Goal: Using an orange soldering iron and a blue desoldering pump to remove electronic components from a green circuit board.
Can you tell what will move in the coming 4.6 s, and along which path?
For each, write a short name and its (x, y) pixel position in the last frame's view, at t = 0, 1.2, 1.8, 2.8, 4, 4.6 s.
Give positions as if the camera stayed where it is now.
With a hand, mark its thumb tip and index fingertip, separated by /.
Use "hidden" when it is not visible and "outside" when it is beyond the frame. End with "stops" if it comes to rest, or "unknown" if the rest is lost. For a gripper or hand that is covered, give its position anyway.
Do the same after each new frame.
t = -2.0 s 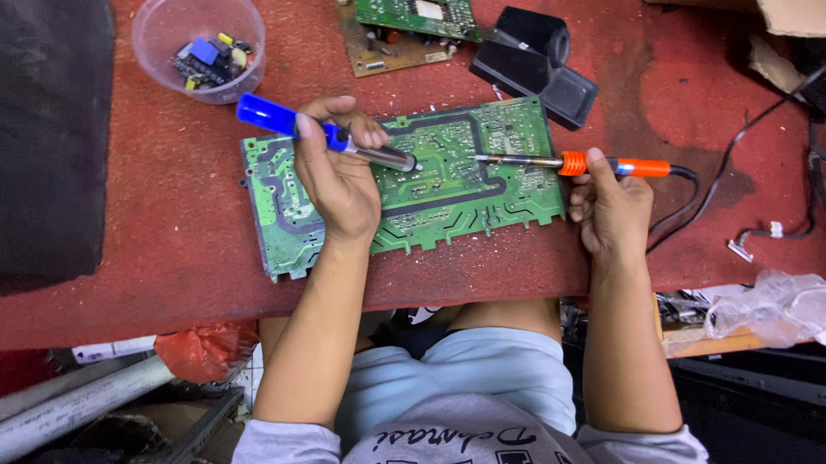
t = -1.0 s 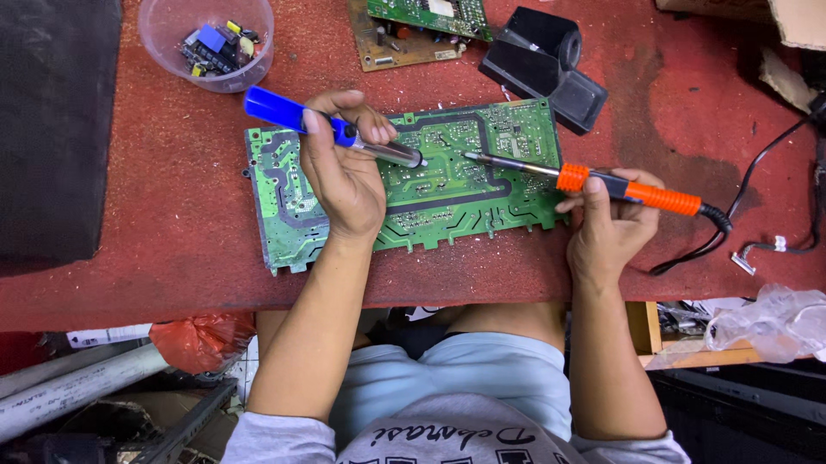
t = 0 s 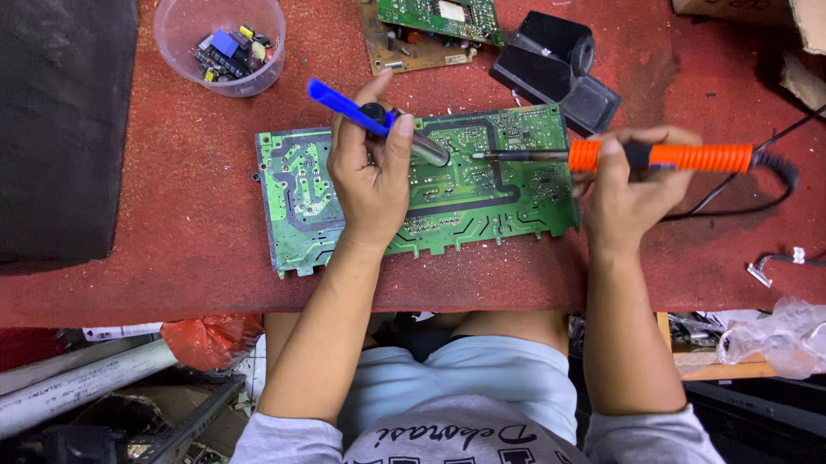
orange soldering iron: (617, 156) (613, 173) (604, 185) (588, 137) (615, 137) (610, 151)
right hand: (615, 143)/(647, 144) (616, 157)/(649, 164) (587, 164)/(630, 172) (549, 113)/(592, 123) (622, 107)/(636, 131) (624, 121)/(628, 146)

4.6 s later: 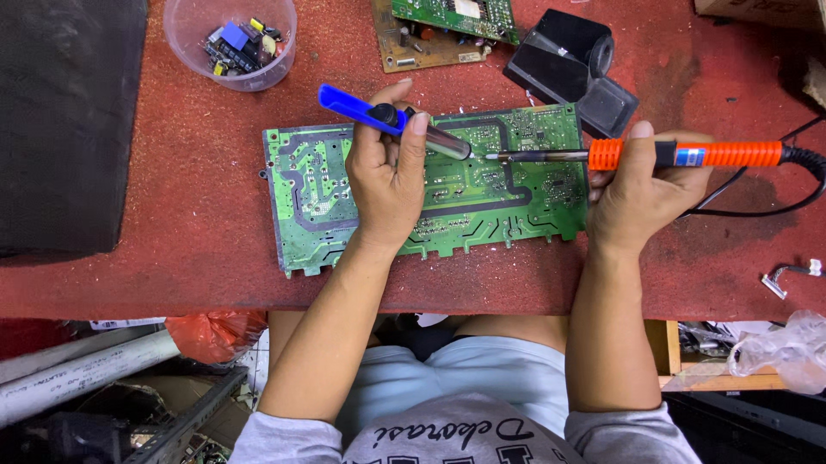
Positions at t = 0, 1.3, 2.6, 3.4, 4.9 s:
orange soldering iron: (630, 155) (615, 133) (630, 145) (637, 136) (619, 125)
blue desoldering pump: (396, 122) (396, 122) (353, 119) stops
left hand: (419, 120)/(406, 91) (418, 120)/(407, 92) (345, 107)/(365, 83) (314, 112)/(366, 92) (315, 110)/(367, 92)
right hand: (646, 124)/(650, 150) (633, 107)/(635, 129) (648, 119)/(651, 139) (656, 113)/(654, 128) (642, 101)/(641, 116)

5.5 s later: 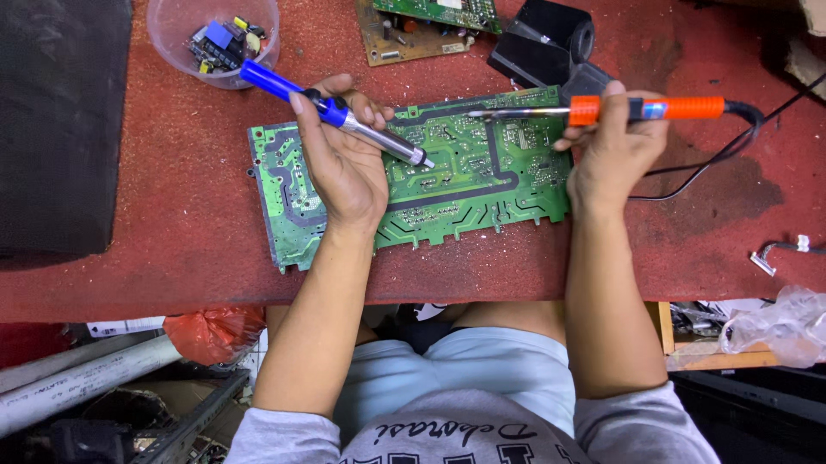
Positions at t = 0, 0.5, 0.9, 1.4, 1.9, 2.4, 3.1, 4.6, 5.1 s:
orange soldering iron: (600, 110) (621, 106) (611, 104) (597, 101) (606, 98) (606, 103) (601, 101) (589, 99) (587, 98)
right hand: (621, 85)/(622, 100) (641, 83)/(638, 98) (631, 79)/(627, 95) (619, 75)/(617, 91) (628, 75)/(625, 92) (626, 78)/(624, 94) (625, 77)/(623, 93) (609, 73)/(605, 89) (608, 73)/(608, 89)

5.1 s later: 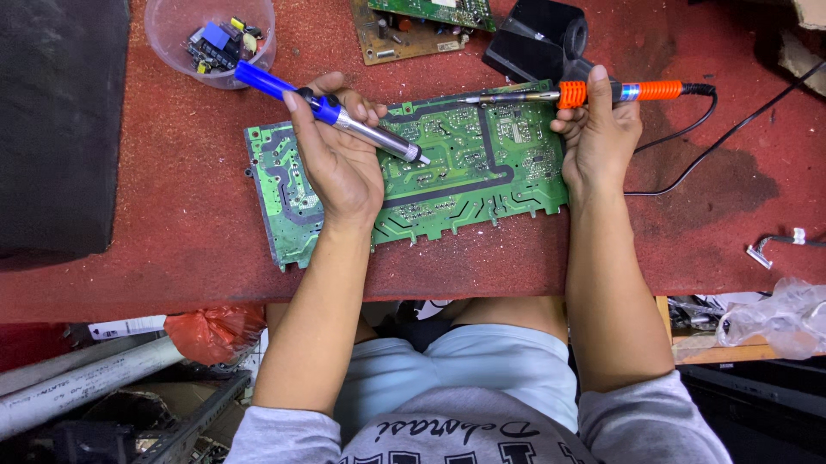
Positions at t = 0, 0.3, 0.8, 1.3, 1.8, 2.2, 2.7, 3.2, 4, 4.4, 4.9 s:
orange soldering iron: (581, 94) (588, 97) (592, 100) (592, 108) (595, 109) (597, 110) (594, 115) (594, 116) (630, 114) (608, 114) (595, 110)
blue desoldering pump: (329, 112) (331, 111) (330, 112) (334, 79) (360, 35) (364, 38) (363, 35) (362, 34) (436, 29) (388, 31) (325, 65)
left hand: (289, 102)/(339, 82) (290, 103)/(340, 82) (290, 102)/(340, 82) (321, 62)/(333, 36) (350, 18)/outside (355, 23)/outside (356, 23)/outside (359, 21)/outside (470, 32)/outside (402, 19)/outside (217, 24)/(334, 85)
right hand: (601, 69)/(602, 85) (609, 74)/(608, 88) (614, 78)/(614, 92) (606, 87)/(615, 99) (606, 90)/(619, 100) (610, 91)/(618, 102) (602, 96)/(614, 108) (600, 97)/(613, 109) (649, 98)/(656, 107) (625, 95)/(633, 106) (610, 92)/(621, 102)

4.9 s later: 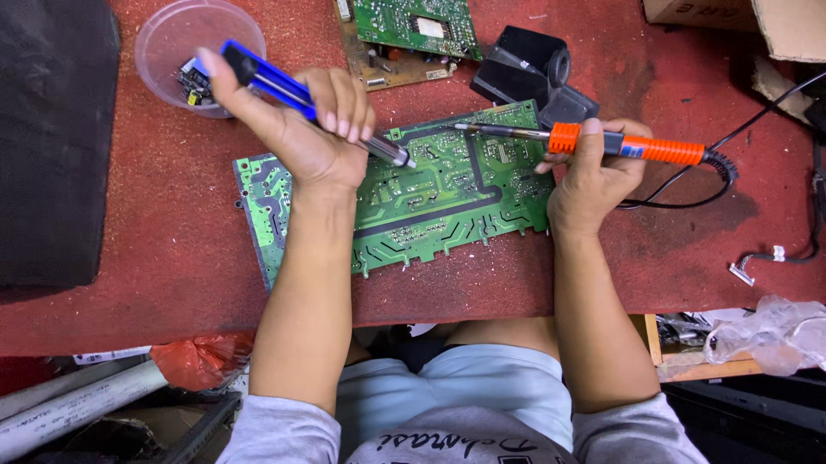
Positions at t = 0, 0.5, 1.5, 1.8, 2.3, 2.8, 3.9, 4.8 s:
orange soldering iron: (581, 140) (586, 138) (591, 139) (591, 139) (598, 140) (596, 146) stops
blue desoldering pump: (319, 108) (316, 80) (261, 102) (241, 95) (245, 69) (353, 72) (372, 77) (372, 78)
left hand: (212, 73)/(328, 126) (254, 54)/(302, 38) (189, 94)/(277, 57) (200, 76)/(114, 36) (214, 62)/(214, 26) (350, 56)/(343, 16) (376, 63)/(366, 24) (377, 63)/(368, 24)
right hand: (594, 124)/(605, 133) (603, 122)/(611, 130) (608, 121)/(616, 130) (606, 121)/(618, 130) (613, 122)/(622, 131) (617, 124)/(617, 137) (612, 128)/(613, 141) (611, 130)/(615, 142)

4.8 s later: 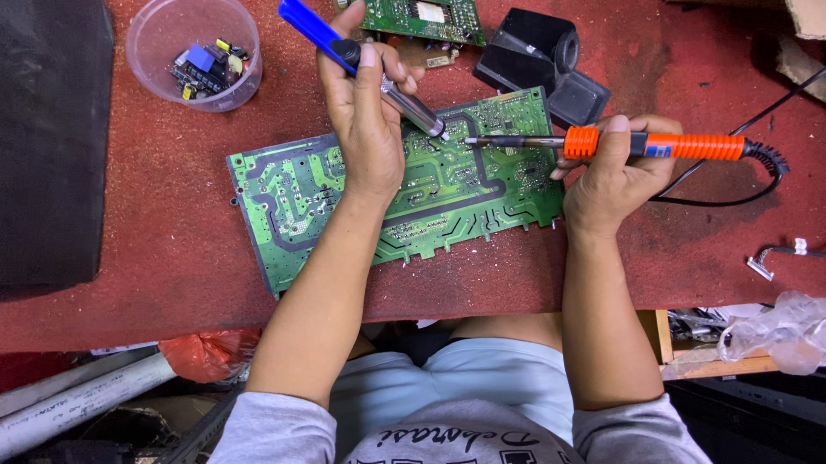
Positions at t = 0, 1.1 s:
orange soldering iron: (603, 143) (593, 120)
right hand: (621, 119)/(625, 132) (587, 87)/(605, 102)

